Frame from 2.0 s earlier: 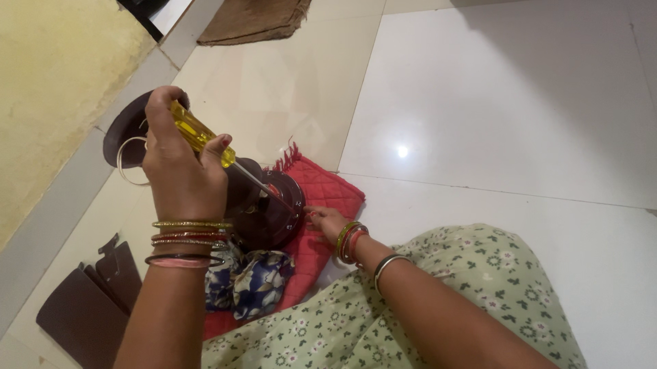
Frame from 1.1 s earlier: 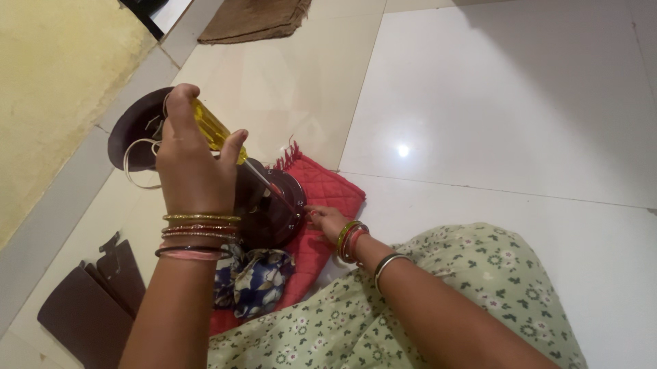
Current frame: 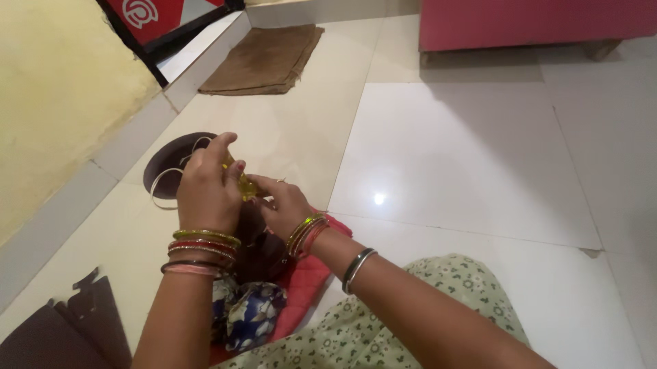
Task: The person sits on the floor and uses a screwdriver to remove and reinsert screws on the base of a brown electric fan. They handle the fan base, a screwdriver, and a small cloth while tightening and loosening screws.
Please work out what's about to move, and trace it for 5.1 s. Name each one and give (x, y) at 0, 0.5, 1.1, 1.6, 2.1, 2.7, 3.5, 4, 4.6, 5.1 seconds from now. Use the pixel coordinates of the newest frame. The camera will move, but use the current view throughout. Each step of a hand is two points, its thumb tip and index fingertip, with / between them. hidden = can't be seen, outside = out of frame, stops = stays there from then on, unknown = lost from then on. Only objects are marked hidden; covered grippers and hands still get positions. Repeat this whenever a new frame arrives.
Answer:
yellow-handled screwdriver: (245, 188) (248, 192) (248, 191) (251, 188) (244, 189) (245, 195) (241, 191) (244, 197) (224, 189) (232, 193)
brown electric fan body: (246, 228) (246, 228) (246, 228) (246, 228) (246, 228) (246, 228) (246, 228) (246, 228) (246, 228) (244, 209)
left hand: (241, 165)/(234, 140) (248, 173)/(229, 154) (243, 175)/(240, 155) (244, 177)/(234, 158) (247, 171)/(225, 152) (247, 172)/(232, 165) (246, 167)/(219, 157) (240, 172)/(229, 162) (226, 167)/(219, 159) (202, 144)/(218, 175)
right hand: (259, 200)/(247, 177) (249, 198)/(248, 183) (245, 203)/(244, 188) (253, 197)/(256, 188) (244, 194)/(247, 179) (252, 200)/(253, 187) (248, 199)/(257, 196) (246, 211)/(244, 189) (257, 217)/(249, 195) (263, 218)/(259, 215)

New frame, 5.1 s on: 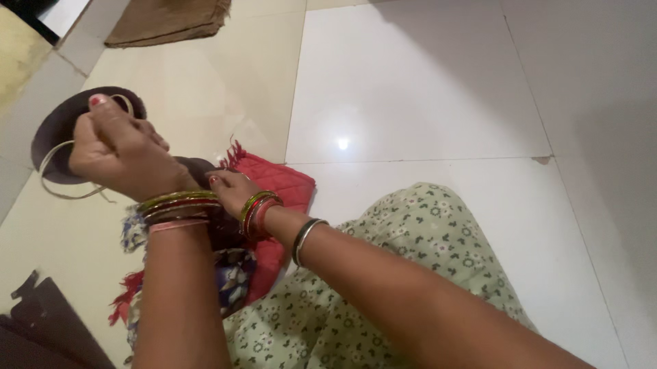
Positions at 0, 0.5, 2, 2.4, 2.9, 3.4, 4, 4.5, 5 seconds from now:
yellow-handled screwdriver: (154, 154) (149, 165) (154, 183) (146, 188) (192, 151) (190, 145) (175, 158) (183, 149) (160, 168)
brown electric fan body: (191, 174) (181, 163) (193, 169) (186, 168) (189, 165) (194, 164) (194, 168) (195, 167) (187, 173)
left hand: (94, 96)/(129, 134) (77, 113)/(93, 110) (52, 141)/(80, 159) (46, 155)/(75, 161) (121, 94)/(140, 108) (116, 81)/(144, 99) (66, 69)/(112, 111) (122, 68)/(136, 117) (61, 107)/(93, 125)
right hand: (214, 180)/(210, 177) (236, 212)/(234, 185) (251, 200)/(254, 182) (232, 195)/(259, 191) (230, 197)/(257, 187) (232, 199)/(257, 188) (234, 203)/(254, 183) (236, 202)/(252, 180) (236, 203)/(257, 186)

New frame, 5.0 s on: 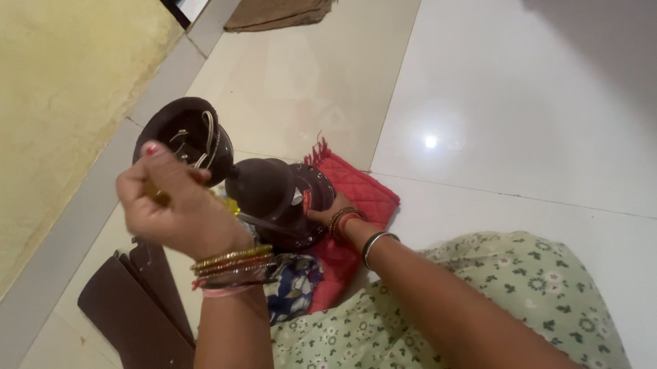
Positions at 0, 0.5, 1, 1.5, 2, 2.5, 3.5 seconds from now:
yellow-handled screwdriver: (229, 208) (220, 221) (225, 225) (225, 224) (228, 222) (211, 221) (215, 222)
brown electric fan body: (262, 189) (266, 187) (276, 185) (279, 184) (279, 182) stops
left hand: (141, 145)/(169, 163) (135, 167)/(171, 196) (162, 164)/(188, 201) (172, 161)/(192, 195) (182, 162)/(194, 196) (132, 173)/(166, 188) (175, 162)/(180, 201)
right hand: (307, 214)/(329, 196) (302, 224)/(341, 176) (304, 219)/(342, 178) (307, 219)/(342, 176) (311, 217)/(348, 175) (310, 217)/(347, 175) (314, 213)/(346, 181)

